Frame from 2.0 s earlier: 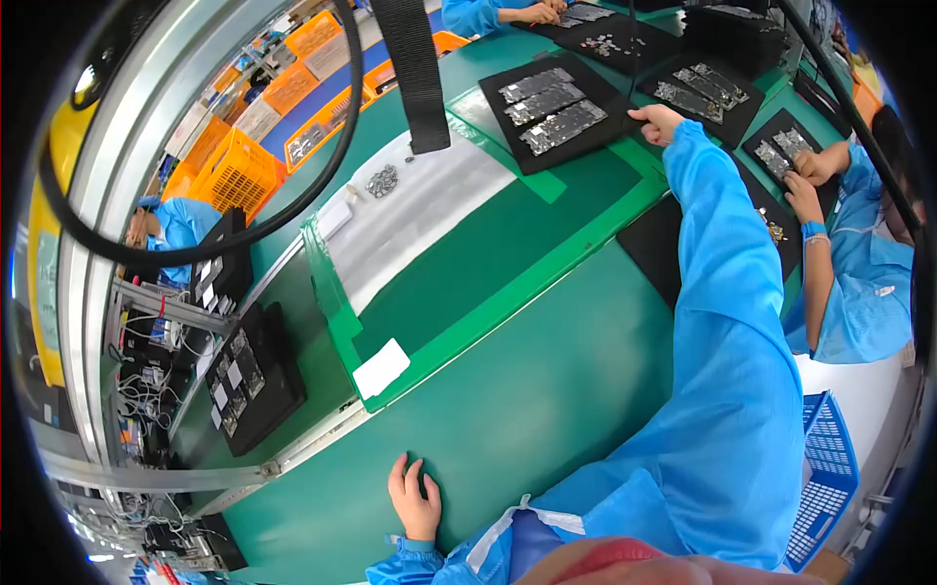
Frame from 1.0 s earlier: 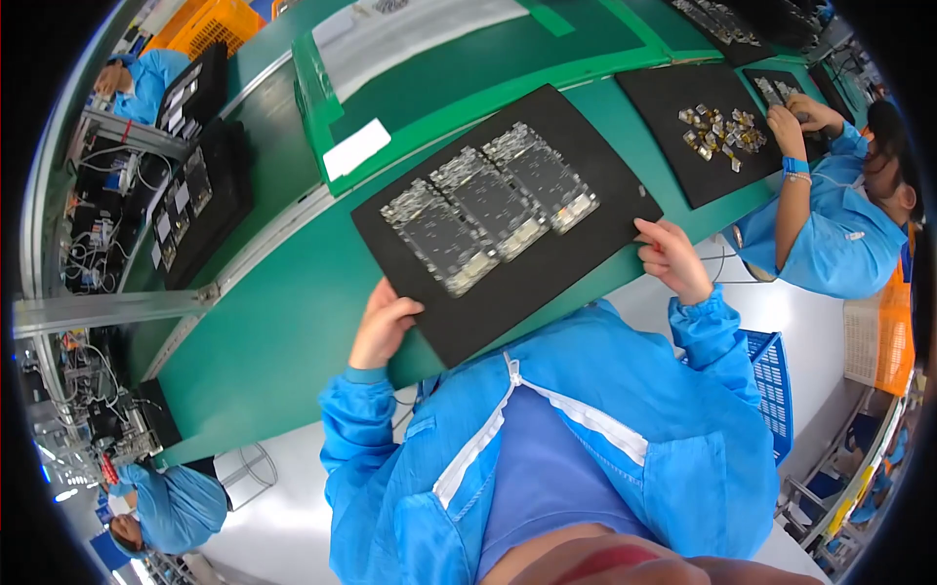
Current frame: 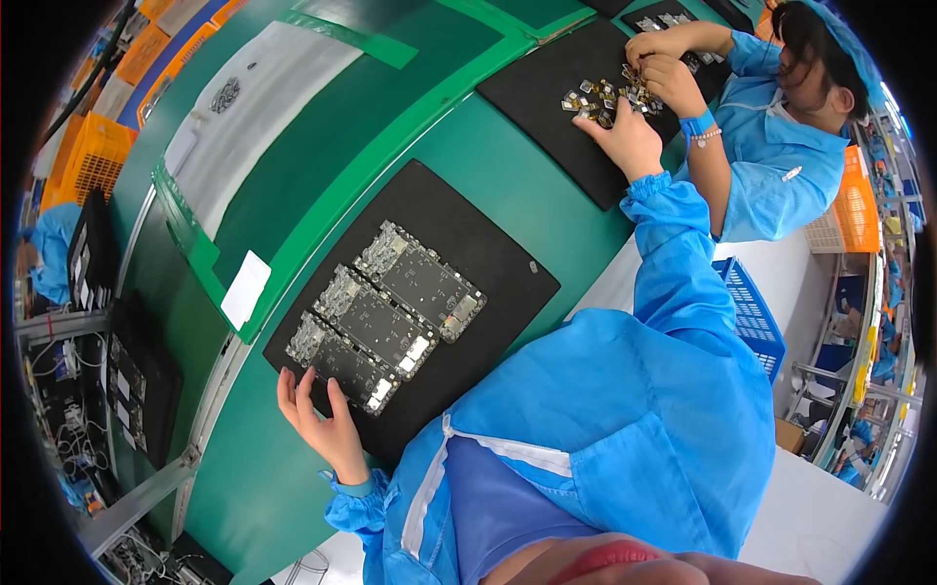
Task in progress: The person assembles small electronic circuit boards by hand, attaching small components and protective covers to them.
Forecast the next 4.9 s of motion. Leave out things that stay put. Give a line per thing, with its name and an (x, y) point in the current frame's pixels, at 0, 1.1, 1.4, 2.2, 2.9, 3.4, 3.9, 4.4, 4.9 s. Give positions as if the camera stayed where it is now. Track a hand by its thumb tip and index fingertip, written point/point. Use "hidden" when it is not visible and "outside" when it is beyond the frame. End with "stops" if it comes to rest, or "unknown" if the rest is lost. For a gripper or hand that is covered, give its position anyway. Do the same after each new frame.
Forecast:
small metal component with amber tape: hidden hidden hidden (425, 214) (351, 328) (359, 375) (372, 379) stops
small metal component with amber tape: hidden hidden hidden (448, 220) (456, 214) (432, 276) (413, 330) (418, 336) (423, 334)
small red pick tool: hidden (450, 190) (454, 188) (468, 181) hidden hidden hidden hidden hidden
left hand: (330, 383)/(312, 370) (377, 335)/(367, 318) (376, 297)/(368, 278) (397, 270)/(391, 252) (355, 327)/(352, 299) (362, 369)/(359, 363) (384, 374)/(376, 371) (393, 387)/(377, 379) (408, 393)/(379, 381)
right hand: (582, 119)/(625, 100) (429, 200)/(425, 198) (430, 187)/(418, 185) (436, 207)/(435, 201) (460, 208)/(460, 192) (439, 267)/(433, 264) (413, 319)/(413, 315) (431, 332)/(419, 328) (446, 343)/(419, 330)

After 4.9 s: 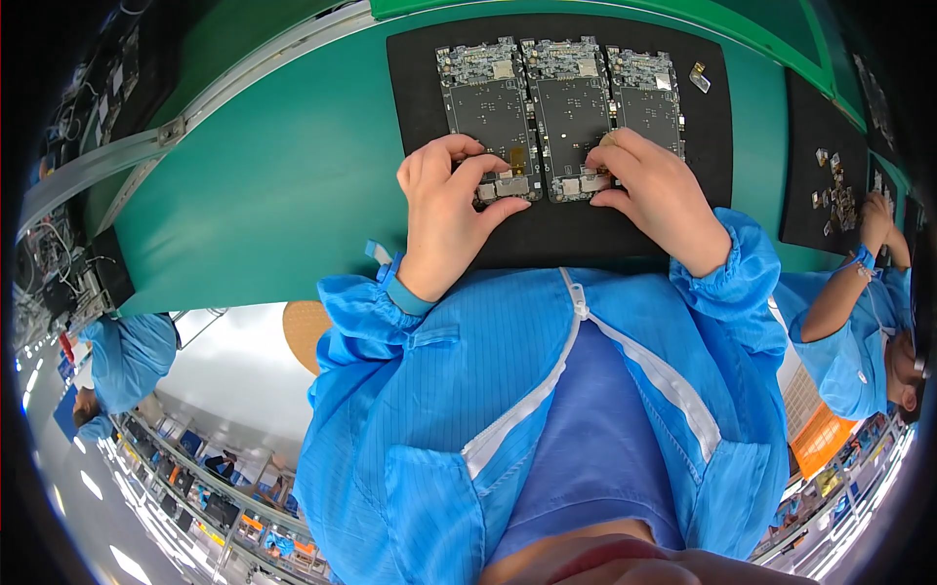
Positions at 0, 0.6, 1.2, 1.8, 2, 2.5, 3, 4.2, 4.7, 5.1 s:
small red pick tool: hidden (538, 147) (520, 170) (595, 167) (641, 98) hidden hidden (684, 172) (664, 177) (718, 77)
left hand: (514, 208)/(502, 172) (493, 211)/(480, 139) (494, 206)/(484, 140) (567, 200)/(559, 125) (565, 202)/(559, 124) (547, 203)/(547, 124) (559, 201)/(561, 126) (630, 208)/(643, 173) (620, 208)/(645, 149) (629, 217)/(650, 152)
right hand: (605, 198)/(599, 163) (570, 154)/(546, 143) (534, 169)/(534, 155) (604, 169)/(608, 160) (656, 106)/(648, 96) (812, 200)/(814, 200) (814, 191)/(815, 191) (673, 181)/(676, 166) (673, 182)/(674, 176) (706, 86)/(710, 60)

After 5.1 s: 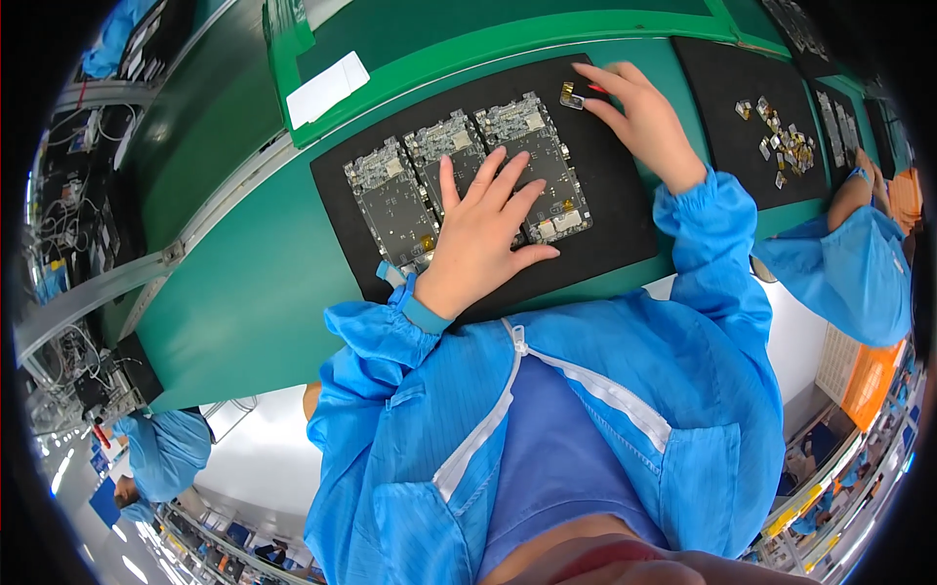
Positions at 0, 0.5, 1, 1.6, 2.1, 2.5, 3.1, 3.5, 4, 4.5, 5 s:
small metal component with amber tape: (571, 97) (571, 95) (578, 176) (561, 204) (558, 211) stops
small red pick tool: (596, 88) (582, 81) (592, 161) (570, 190) (560, 201) (563, 211) (571, 203) (569, 206) (661, 152) (719, 120) (755, 101)
left hand: (548, 255)/(546, 190) (519, 220)/(511, 184) (541, 237)/(541, 203) (546, 247)/(545, 202) (545, 246)/(541, 194) (546, 244)/(542, 196) (547, 245)/(543, 193) (547, 247)/(545, 192) (548, 243)/(546, 189) (531, 241)/(523, 192) (501, 233)/(498, 202)
right hand: (588, 102)/(582, 75) (569, 89)/(572, 76) (575, 168)/(573, 161) (568, 197)/(564, 189) (563, 206)/(560, 193) (573, 210)/(567, 200) (586, 206)/(583, 187) (597, 213)/(580, 194) (595, 226)/(582, 208) (754, 111)/(763, 107) (736, 102)/(744, 108)

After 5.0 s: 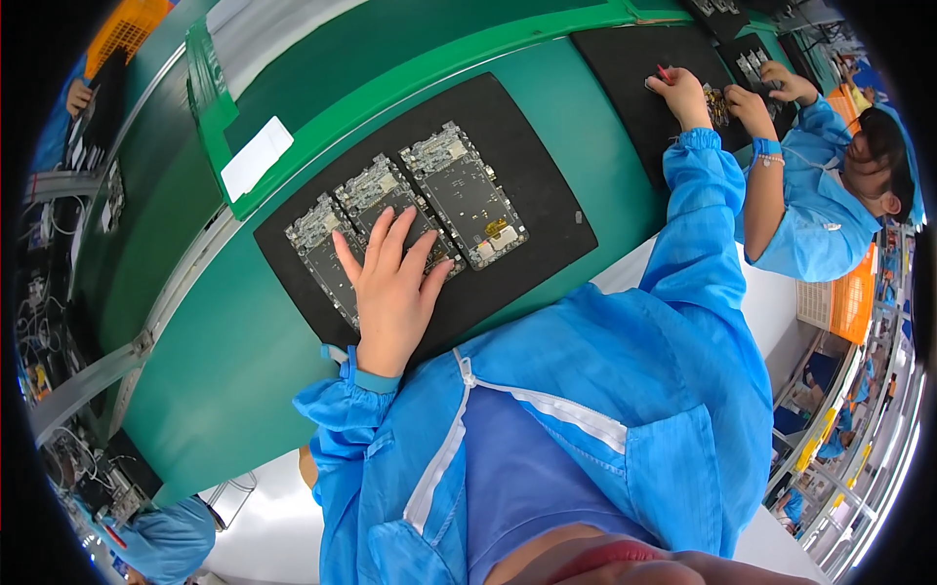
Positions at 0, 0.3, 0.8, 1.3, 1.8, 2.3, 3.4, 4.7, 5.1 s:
small metal component with amber tape: hidden (661, 80) (464, 238) (423, 268) (436, 251) (420, 270) (430, 258) (425, 266) (430, 268)
small red pick tool: (663, 72) (672, 72) (493, 218) (448, 232) (447, 228) (436, 241) (447, 234) (430, 251) (439, 257)
left hand: (442, 264)/(432, 236) (436, 269)/(428, 242) (431, 258)/(424, 236) (410, 274)/(402, 256) (434, 291)/(413, 258) (407, 269)/(413, 255) (423, 268)/(400, 242) (436, 291)/(413, 259) (442, 289)/(416, 254)
right hand: (645, 78)/(654, 81) (652, 83)/(661, 80) (477, 241)/(465, 222) (437, 269)/(428, 258) (443, 244)/(437, 235) (428, 260)/(417, 256) (434, 250)/(426, 244) (435, 252)/(431, 244) (442, 261)/(435, 248)

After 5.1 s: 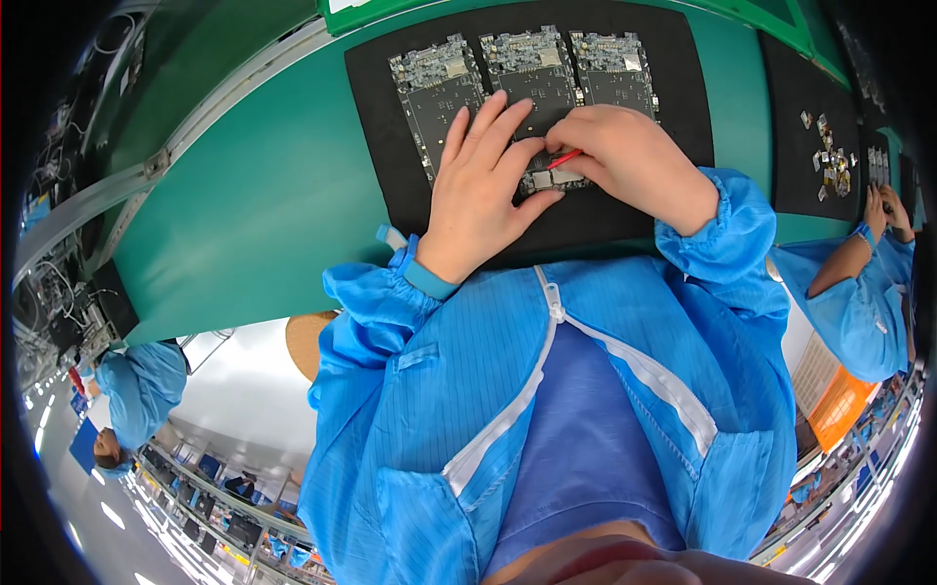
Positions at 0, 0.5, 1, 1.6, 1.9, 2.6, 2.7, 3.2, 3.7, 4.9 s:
small metal component with amber tape: (548, 165) (565, 155) stops
small red pick tool: (565, 158) (569, 161) hidden hidden hidden (524, 140) (516, 144) (503, 134) (489, 141) (490, 170)
left hand: (547, 193)/(541, 142) (531, 195)/(539, 135) (527, 197)/(538, 134) (530, 190)/(541, 130) (534, 198)/(549, 138) (476, 181)/(462, 150) (475, 183)/(459, 151) (471, 197)/(447, 150) (473, 204)/(450, 150) (474, 203)/(455, 152)
right hand: (568, 164)/(565, 147) (599, 172)/(584, 153) (723, 97)/(713, 83) (800, 114)/(811, 116) (807, 116)/(810, 128) (497, 173)/(481, 149) (488, 175)/(483, 158) (489, 153)/(486, 139) (486, 154)/(486, 140) (515, 178)/(502, 164)

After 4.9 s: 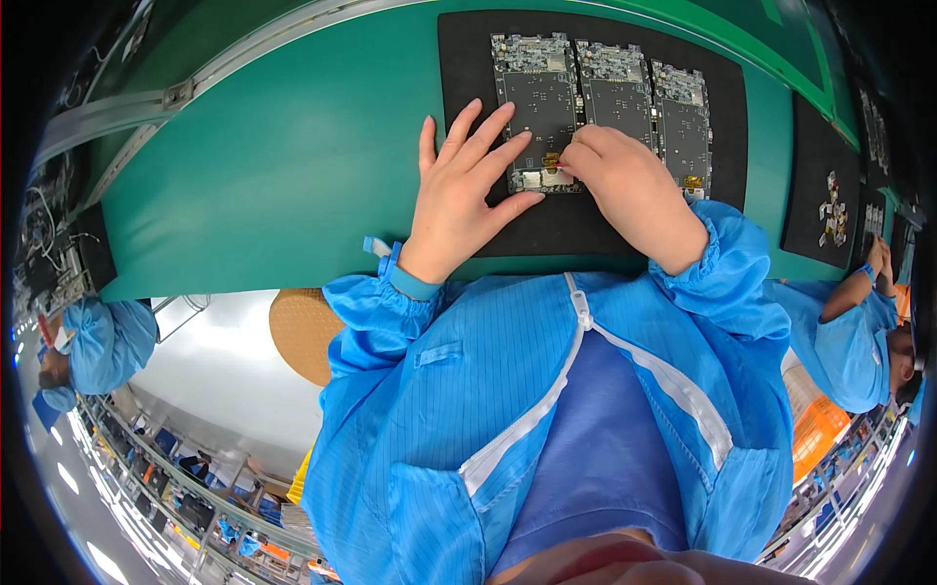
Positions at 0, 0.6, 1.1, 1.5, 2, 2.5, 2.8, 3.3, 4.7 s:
circuit board: (537, 113) (537, 113) (537, 113) (542, 114) (549, 109) (551, 110) (550, 111) (544, 118) (527, 131)
small metal component with amber tape: (552, 162) (552, 162) (552, 162) (552, 162) (574, 161) (576, 163) (574, 162) (571, 166) (546, 176)
small red pick tool: (561, 167) hidden hidden hidden (559, 39) (566, 39) (558, 46) (547, 49) hidden
white card: outside outside outside outside (464, 103) (465, 114) (475, 123) (467, 126) (457, 127)
left hand: (533, 197)/(527, 142) (500, 149)/(481, 96) outside outside (439, 98)/(433, 82) (441, 108)/(437, 90) (468, 117)/(463, 98) (462, 113)/(456, 97) outside
right hand: (583, 179)/(574, 163) (653, 141)/(649, 122) (634, 106)/(633, 104) (534, 77)/(518, 27) (542, 72)/(516, 28) (546, 72)/(519, 24) (541, 70)/(521, 25) (528, 78)/(510, 34) unknown

